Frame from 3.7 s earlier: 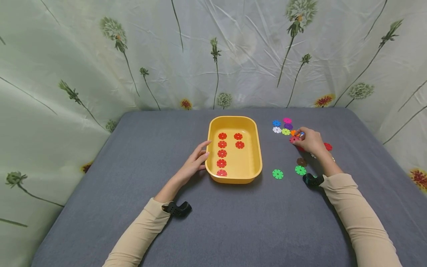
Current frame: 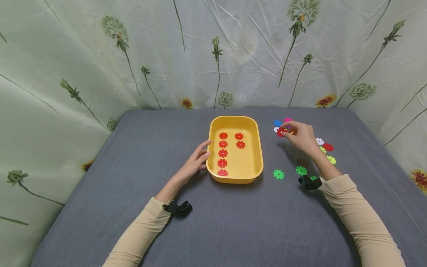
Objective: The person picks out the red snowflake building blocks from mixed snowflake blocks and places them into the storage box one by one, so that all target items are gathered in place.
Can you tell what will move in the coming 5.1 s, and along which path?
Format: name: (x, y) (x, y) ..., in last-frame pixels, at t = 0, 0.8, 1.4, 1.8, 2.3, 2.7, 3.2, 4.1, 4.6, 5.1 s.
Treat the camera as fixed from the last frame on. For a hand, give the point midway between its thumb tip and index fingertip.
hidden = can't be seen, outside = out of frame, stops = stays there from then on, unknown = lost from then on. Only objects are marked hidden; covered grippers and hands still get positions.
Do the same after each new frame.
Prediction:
red snowflake block: (282, 132) (275, 130) (270, 130) (268, 131) (263, 132) (258, 133) (253, 135) (245, 141) (242, 144) (241, 147)
right hand: (282, 131) (275, 129) (270, 130) (267, 130) (262, 131) (258, 131) (253, 133) (244, 140) (241, 142) (238, 146)

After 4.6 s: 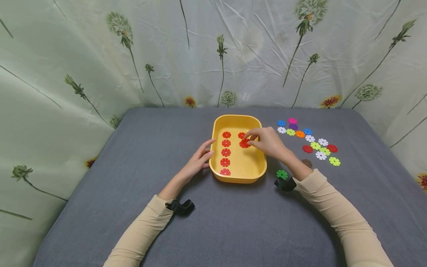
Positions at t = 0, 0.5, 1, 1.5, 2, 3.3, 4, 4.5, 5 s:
red snowflake block: (246, 143) (244, 146) (243, 150) (243, 153) stops
right hand: (244, 141) (241, 145) (240, 150) (240, 151) (240, 150) (240, 147) (242, 141) (248, 138) (257, 136)

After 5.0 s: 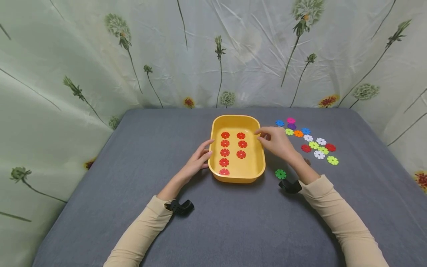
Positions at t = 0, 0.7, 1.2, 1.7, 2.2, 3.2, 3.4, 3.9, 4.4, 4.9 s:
right hand: (255, 136) (265, 136) (272, 137) (277, 137) (284, 137) (296, 139) (299, 139) (303, 141) (306, 144) (306, 148)

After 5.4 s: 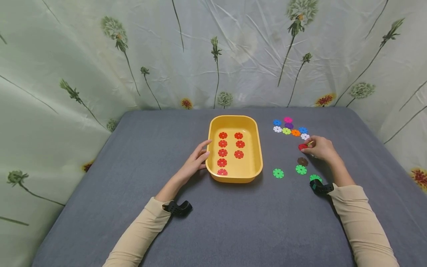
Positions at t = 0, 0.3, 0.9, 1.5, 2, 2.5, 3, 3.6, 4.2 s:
red snowflake block: (303, 147) (303, 147) (302, 145) (302, 144) (301, 143) (300, 143) (299, 141) (297, 139) (292, 137)
right hand: (304, 148) (303, 147) (302, 145) (301, 144) (301, 143) (300, 142) (299, 140) (298, 138) (294, 136)

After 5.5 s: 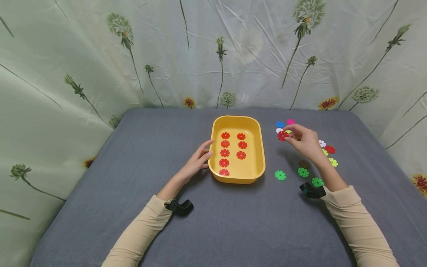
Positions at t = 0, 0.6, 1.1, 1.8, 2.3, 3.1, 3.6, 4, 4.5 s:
red snowflake block: (283, 136) (274, 135) (268, 134) (255, 142) (249, 148) (244, 157) (242, 162) stops
right hand: (284, 135) (275, 134) (268, 133) (257, 140) (250, 145) (242, 156) (240, 160) stops

